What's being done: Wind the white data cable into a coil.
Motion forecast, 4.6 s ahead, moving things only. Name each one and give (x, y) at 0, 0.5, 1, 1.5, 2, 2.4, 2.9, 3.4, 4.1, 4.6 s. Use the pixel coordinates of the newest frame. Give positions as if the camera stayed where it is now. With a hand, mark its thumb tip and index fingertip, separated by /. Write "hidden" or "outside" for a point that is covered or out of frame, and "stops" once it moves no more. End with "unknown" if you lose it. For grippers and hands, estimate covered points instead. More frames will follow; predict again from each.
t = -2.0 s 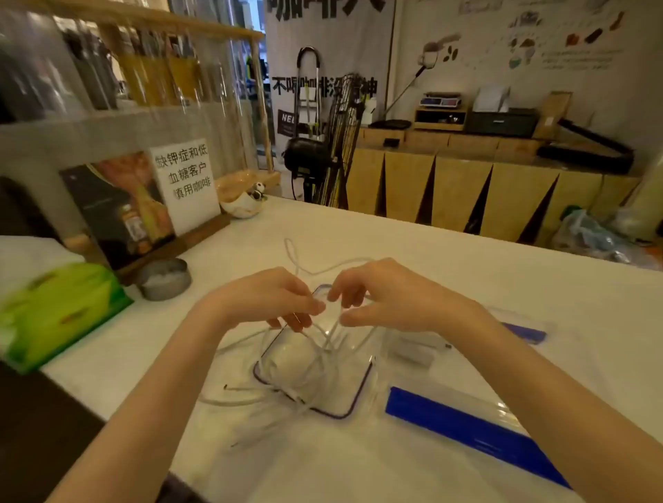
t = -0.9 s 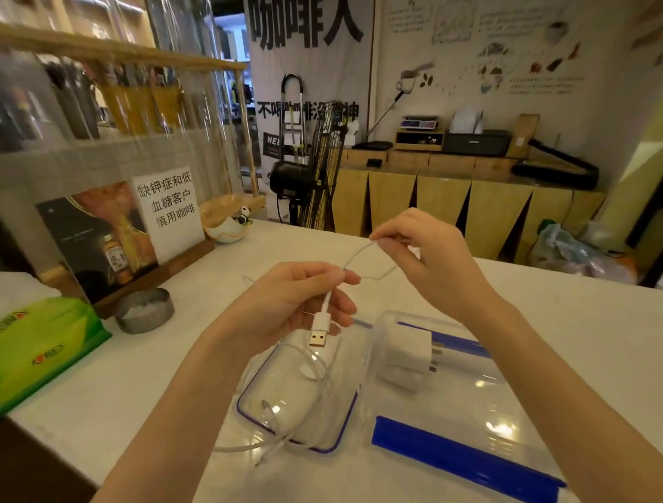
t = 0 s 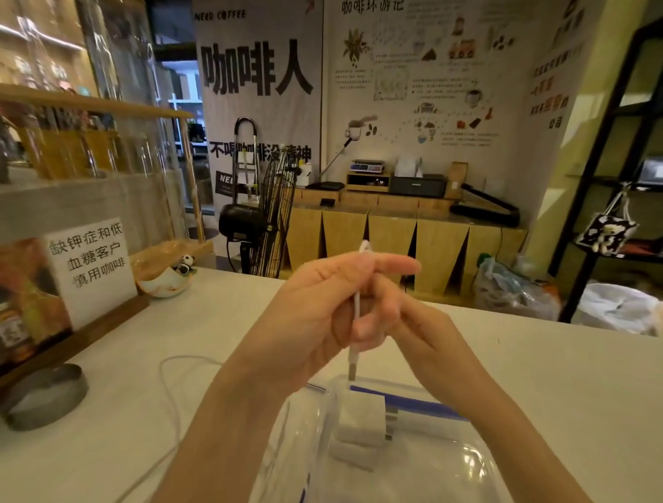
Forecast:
white USB data cable: (358, 306) (306, 330) (324, 326) (256, 317) (170, 290) (181, 295) (233, 310) (223, 309) (216, 298) (244, 322)
left hand: (373, 258)/(422, 271) (308, 243)/(345, 247) (342, 298)/(327, 354) (281, 313)/(269, 375) (141, 227)/(144, 279) (151, 209)/(187, 216) (249, 272)/(266, 314) (238, 281)/(218, 337) (194, 214)/(231, 235) (294, 289)/(268, 338)
right hand: (376, 307)/(350, 301) (310, 357)/(288, 333) (331, 322)/(325, 304) (286, 284)/(279, 275) (219, 299)/(191, 318) (179, 355)/(177, 368) (232, 307)/(228, 296) (259, 284)/(251, 278) (219, 325)/(213, 352) (244, 319)/(240, 319)

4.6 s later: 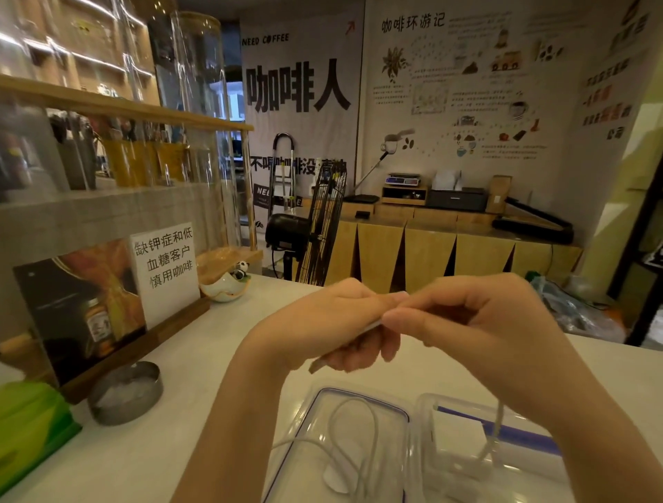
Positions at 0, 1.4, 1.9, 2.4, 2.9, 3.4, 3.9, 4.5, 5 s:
white USB data cable: (371, 328) (333, 290) (415, 313) (408, 288) (344, 276) (381, 311) (407, 315) (447, 294) (408, 315)
left hand: (409, 296)/(390, 348) (320, 222)/(340, 250) (425, 275)/(440, 331) unknown
right hand: (395, 324)/(378, 325) (367, 320)/(346, 328) (477, 280)/(442, 277) (432, 259)/(400, 266) (353, 332)/(335, 330) (389, 324)/(392, 320) (400, 277)/(404, 277) (463, 241)/(455, 259) (431, 285)/(429, 283)

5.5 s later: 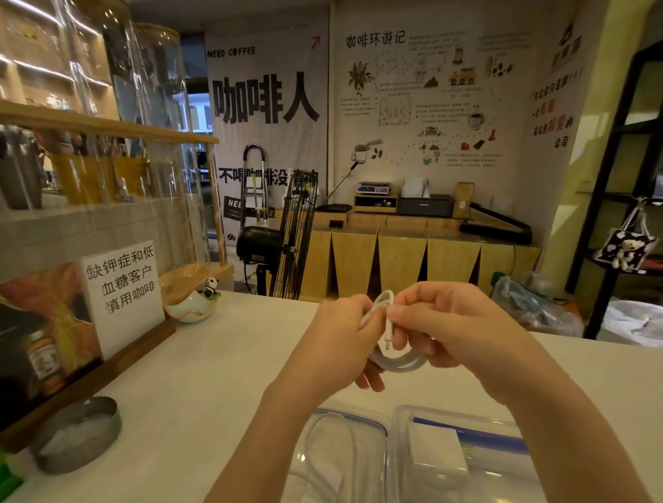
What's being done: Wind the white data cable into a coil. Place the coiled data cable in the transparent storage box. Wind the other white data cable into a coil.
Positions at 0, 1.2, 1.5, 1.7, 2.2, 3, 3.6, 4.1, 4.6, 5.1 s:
white USB data cable: (392, 334) (376, 293) (372, 291) (371, 294) (377, 330) (547, 464) (537, 495) (523, 496) stops
white USB data cable: (326, 462) (326, 462) (326, 462) (326, 462) (326, 462) (326, 462) (326, 462) (326, 462) outside outside
left hand: (386, 305)/(384, 330) (364, 270)/(368, 300) (357, 269)/(359, 302) (357, 272)/(357, 304) (368, 311)/(365, 330) (527, 443)/(519, 442) (485, 477)/(509, 490) (491, 440)/(496, 425) outside outside
right hand: (382, 310)/(380, 322) (387, 265)/(382, 262) (397, 263)/(366, 290) (388, 272)/(361, 289) (424, 305)/(407, 342) (553, 431)/(565, 451) (554, 449)/(536, 434) (455, 402)/(452, 402) (319, 481)/(347, 482) (320, 494)/(341, 477)

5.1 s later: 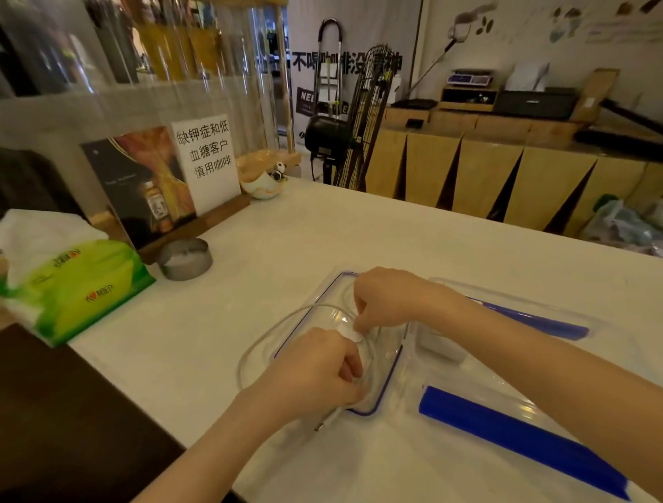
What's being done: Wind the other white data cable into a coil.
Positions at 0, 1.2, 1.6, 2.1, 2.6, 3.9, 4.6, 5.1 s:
white USB data cable: (316, 337) (394, 244) (396, 257) (449, 209) (434, 181) (406, 208) (433, 187) (443, 173)
left hand: (363, 383)/(366, 374) (348, 284)/(353, 280) (364, 218)/(375, 237) (465, 243)/(463, 240) (421, 157)/(454, 154) (422, 164)/(446, 153) (449, 150)/(469, 188) (441, 101)/(467, 114)
right hand: (353, 325)/(371, 318) (425, 177)/(415, 184) (439, 165)/(427, 170) (487, 113)/(469, 118) (478, 161)/(460, 155) (410, 207)/(394, 214) (461, 141)/(454, 125) (466, 137)/(442, 121)

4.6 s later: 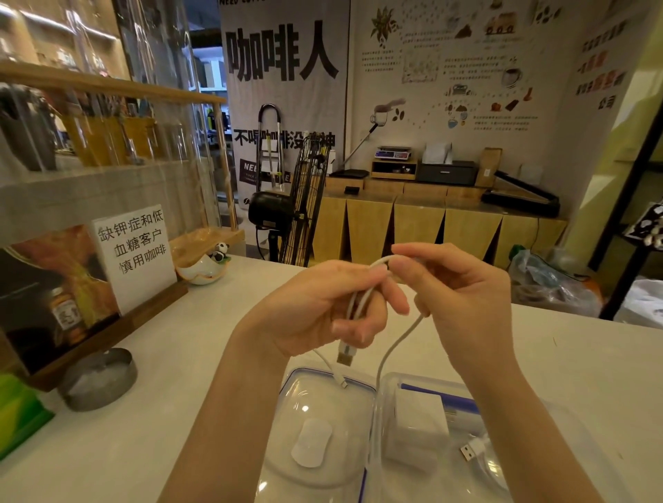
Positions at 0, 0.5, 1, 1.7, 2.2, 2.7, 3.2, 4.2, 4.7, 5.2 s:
white USB data cable: (378, 301) (386, 289) (294, 280) (335, 307) (357, 264) (323, 276) (357, 301) (321, 270) (361, 311) (371, 258)
left hand: (388, 267)/(412, 306) (375, 228)/(400, 246) (285, 205)/(315, 207) (363, 269)/(355, 324) (330, 216)/(341, 222) (306, 211)/(334, 226) (380, 264)/(380, 320) (298, 215)/(323, 211) (387, 282)/(398, 320) (359, 210)/(389, 226)
right hand: (398, 260)/(390, 245) (402, 257)/(377, 239) (298, 331)/(270, 329) (359, 292)/(350, 291) (365, 273)/(342, 268) (331, 308)/(313, 315) (373, 294)/(365, 293) (329, 312)/(310, 320) (375, 298)/(368, 295) (405, 250)/(381, 258)

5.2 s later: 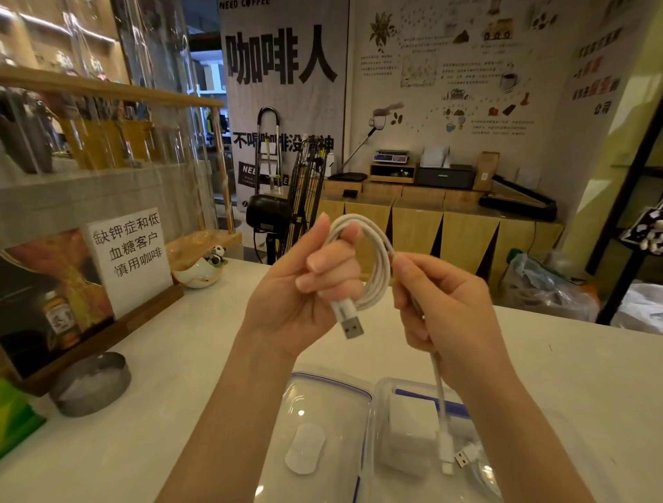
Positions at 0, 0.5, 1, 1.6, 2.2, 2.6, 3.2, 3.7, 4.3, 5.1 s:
white USB data cable: (363, 264) (331, 270) (369, 315) (416, 293) (394, 296) (394, 299) (394, 297) (412, 284) (411, 277) (414, 334)
left hand: (350, 217)/(380, 233) (329, 225)/(352, 229) (404, 279)/(410, 329) (426, 280)/(432, 266) (385, 267)/(383, 304) (379, 268)/(370, 294) (391, 270)/(384, 305) (400, 252)/(399, 297) (398, 250)/(392, 293) (415, 302)/(390, 340)
right hand: (397, 257)/(373, 264) (336, 322)/(322, 335) (386, 303)/(388, 298) (442, 239)/(428, 257) (427, 256)/(418, 267) (415, 277)/(409, 286) (394, 288)/(391, 281) (407, 262)/(429, 252) (435, 241)/(417, 275) (443, 291)/(451, 343)

